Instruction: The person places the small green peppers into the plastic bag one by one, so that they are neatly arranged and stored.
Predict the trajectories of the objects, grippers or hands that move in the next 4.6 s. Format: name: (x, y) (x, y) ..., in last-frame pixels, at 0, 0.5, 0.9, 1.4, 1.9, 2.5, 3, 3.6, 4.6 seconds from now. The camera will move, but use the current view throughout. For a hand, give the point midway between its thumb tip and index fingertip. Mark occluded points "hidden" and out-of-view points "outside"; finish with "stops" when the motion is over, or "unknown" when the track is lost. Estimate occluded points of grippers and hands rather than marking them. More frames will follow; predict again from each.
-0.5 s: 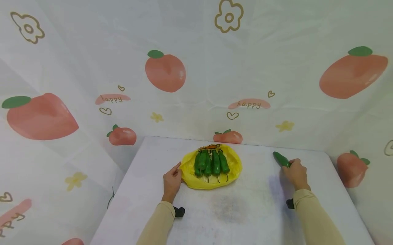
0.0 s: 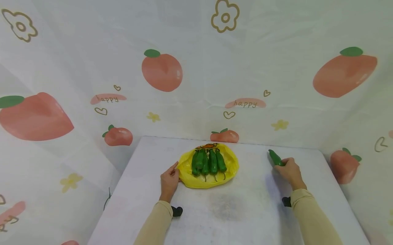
small green pepper: (276, 159) (273, 159) (270, 159) (265, 157) (258, 156) (247, 153) (237, 153) (225, 152) (214, 157)
right hand: (281, 166) (275, 163) (272, 162) (265, 156) (257, 154) (245, 151) (235, 152) (223, 151) (212, 155)

